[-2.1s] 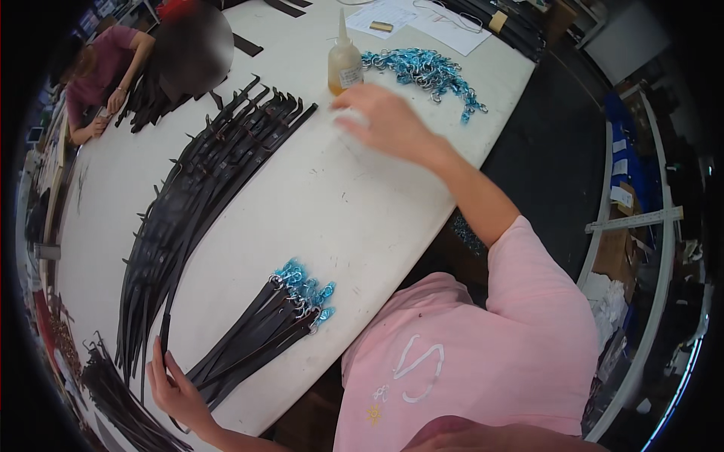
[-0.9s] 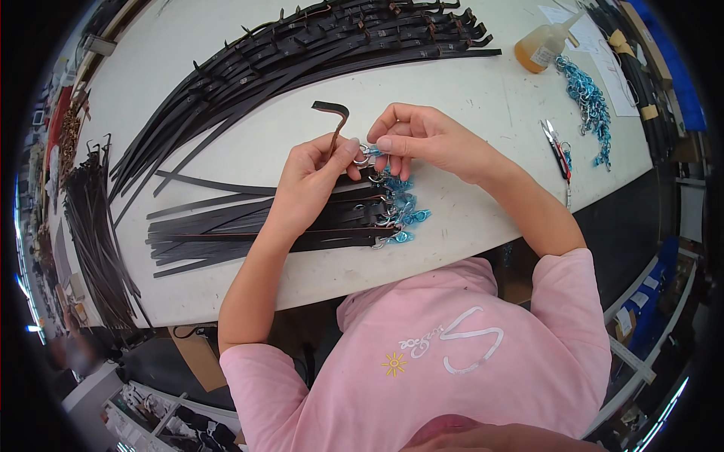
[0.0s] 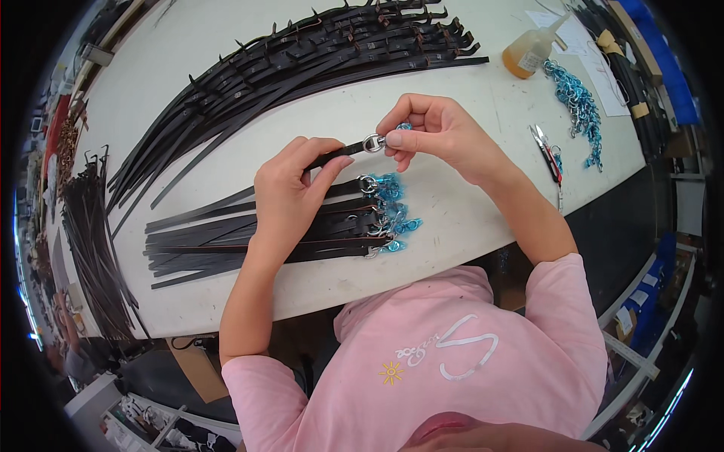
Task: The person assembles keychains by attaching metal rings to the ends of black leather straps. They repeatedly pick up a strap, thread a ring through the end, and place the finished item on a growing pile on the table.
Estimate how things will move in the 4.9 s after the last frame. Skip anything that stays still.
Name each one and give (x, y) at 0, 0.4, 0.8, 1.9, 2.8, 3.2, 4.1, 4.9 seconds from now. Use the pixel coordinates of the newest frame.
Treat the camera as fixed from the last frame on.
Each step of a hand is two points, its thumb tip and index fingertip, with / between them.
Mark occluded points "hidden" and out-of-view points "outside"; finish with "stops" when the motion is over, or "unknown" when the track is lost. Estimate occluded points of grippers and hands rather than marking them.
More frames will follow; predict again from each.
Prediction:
black leather strap: (253, 191) (265, 186) (264, 189) (267, 198) (271, 191) stops
blue-wrapped metal clasp with ring: (385, 139) (365, 159) (367, 158) (394, 160) (393, 152) (393, 153) hidden hidden
left hand: (342, 161)/(334, 149) (356, 171)/(355, 145) (357, 174)/(357, 140) (382, 189)/(380, 158) (361, 176)/(361, 159) (361, 174)/(359, 158) stops
right hand: (389, 136)/(382, 133) (376, 144)/(373, 149) (376, 144)/(370, 147) (373, 180)/(368, 181) (375, 163)/(377, 172) stops

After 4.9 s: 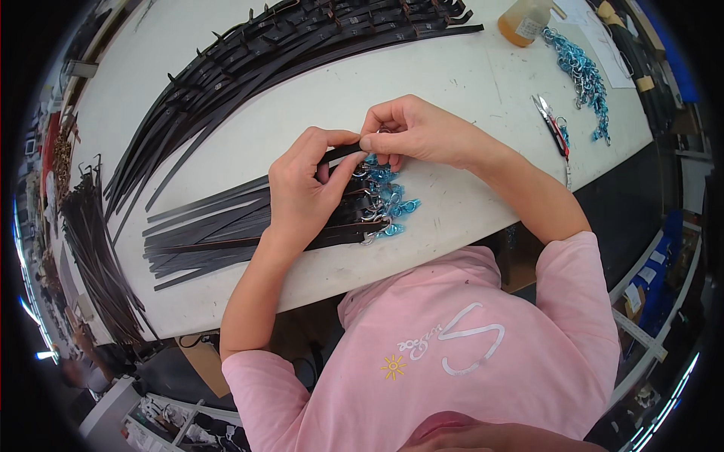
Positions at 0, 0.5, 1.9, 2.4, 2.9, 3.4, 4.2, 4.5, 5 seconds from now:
black leather strap: (262, 181) (256, 182) (261, 182) (243, 190) (255, 183) (253, 182) (251, 182) (253, 181) (255, 178)
blue-wrapped metal clasp with ring: hidden (377, 134) (379, 131) (379, 125) (377, 124) stops
left hand: (358, 155)/(352, 141) (349, 155)/(347, 142) (357, 147)/(350, 156) (346, 138)/(352, 148) (342, 142)/(344, 148) (340, 143)/(342, 149) (339, 139)/(346, 143) (342, 141)/(345, 142) (346, 140)/(347, 141)
right hand: (360, 146)/(367, 153) (371, 144)/(366, 144) (363, 143)/(370, 146) (364, 137)/(368, 141) (367, 135)/(364, 135) (368, 133)/(368, 135) stops

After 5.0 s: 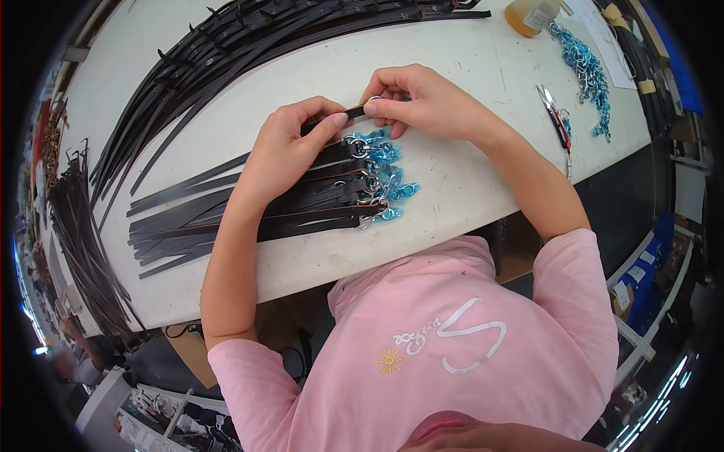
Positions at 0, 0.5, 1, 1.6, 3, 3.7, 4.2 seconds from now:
left hand: (342, 120)/(344, 121) (350, 109)/(348, 122) (338, 117)/(342, 121) (338, 120)/(340, 123) (330, 114)/(329, 126) (326, 112)/(328, 124) (328, 115)/(330, 118)

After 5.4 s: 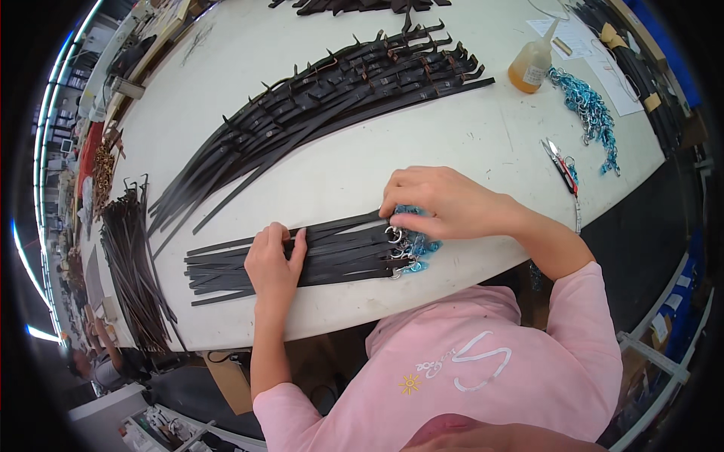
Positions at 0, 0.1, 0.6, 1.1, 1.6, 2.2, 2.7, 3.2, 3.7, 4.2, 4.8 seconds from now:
black leather strap: (292, 141) (292, 141) (275, 150) (263, 229) (239, 228) (297, 217) (303, 217) (306, 219) (304, 217) (303, 220) (296, 220)
blue-wrapped metal clasp with ring: hidden hidden hidden (606, 164) (589, 137) (387, 173) (383, 176) (387, 177) (395, 191) (395, 183) (396, 177)
left hand: (296, 227)/(282, 233) (296, 214)/(284, 212) (336, 109)/(330, 102) (308, 197)/(310, 185) (300, 198)/(301, 183) (361, 183)/(371, 185) (370, 176)/(377, 191) (373, 185)/(379, 190) (379, 197)/(380, 182) (374, 186)/(380, 191) (373, 187)/(372, 183)
right hand: (399, 215)/(392, 209) (404, 212)/(397, 207) (442, 421)/(430, 410) (616, 167)/(613, 155) (595, 141)/(596, 133) (387, 175)/(380, 170) (390, 173)/(379, 171) (390, 172)/(384, 175) (396, 172)/(393, 172) (397, 188)/(395, 172) (398, 170)/(398, 158)

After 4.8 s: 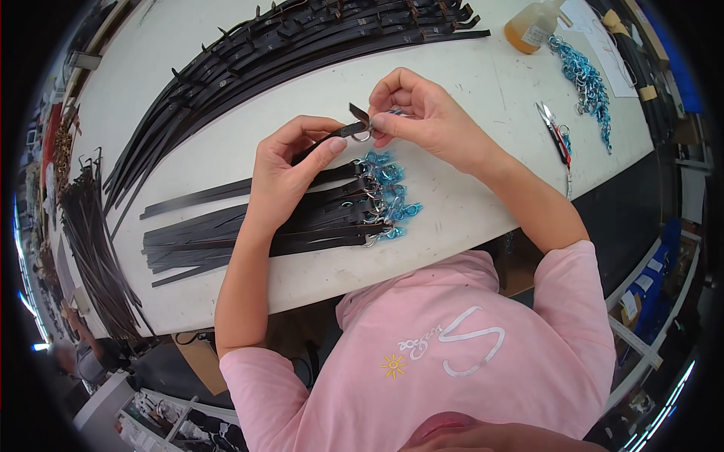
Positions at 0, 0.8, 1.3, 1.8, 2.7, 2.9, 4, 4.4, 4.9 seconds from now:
black leather strap: (249, 183) (252, 182) (240, 192) (251, 188) (255, 188) (245, 191) (240, 195) (250, 190) (241, 193)
left hand: (343, 140)/(341, 134) (343, 145)/(344, 131) (350, 139)/(359, 141) stops
right hand: (374, 120)/(375, 106) (367, 135)/(364, 125) (361, 126)/(365, 128) (359, 127)/(362, 131) stops

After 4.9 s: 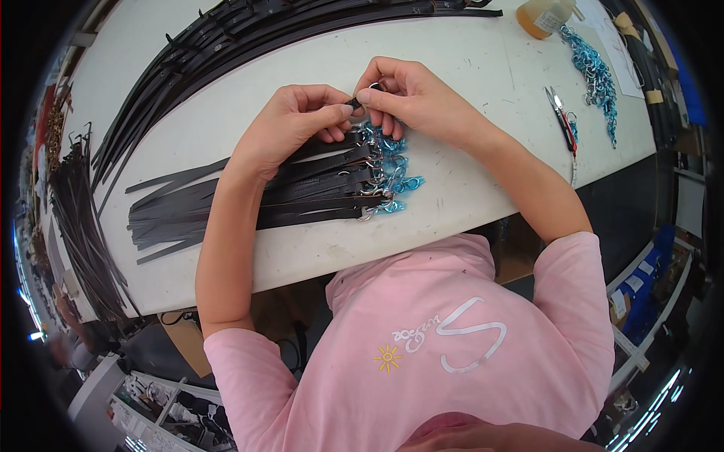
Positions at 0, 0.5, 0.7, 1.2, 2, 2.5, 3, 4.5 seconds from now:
black leather strap: (231, 162) (236, 160) (250, 156) (231, 161) (242, 155) (239, 153) (250, 151) (252, 150)
blue-wrapped metal clasp with ring: (376, 87) (377, 90) (374, 89) (378, 88) (377, 86) (374, 106) (374, 119) hidden
left hand: (349, 109)/(355, 114) (350, 112)/(355, 115) (354, 113)/(356, 116) (346, 112)/(354, 114) (338, 121)/(335, 104) (329, 131)/(335, 111) (340, 133)/(348, 114) (342, 126)/(345, 110)
right hand: (359, 97)/(360, 103) (359, 98)/(361, 102) (358, 98)/(360, 102) (357, 95)/(362, 103) (361, 94)/(353, 94) (371, 104)/(353, 105) (369, 117)/(366, 128) (363, 113)/(367, 123)

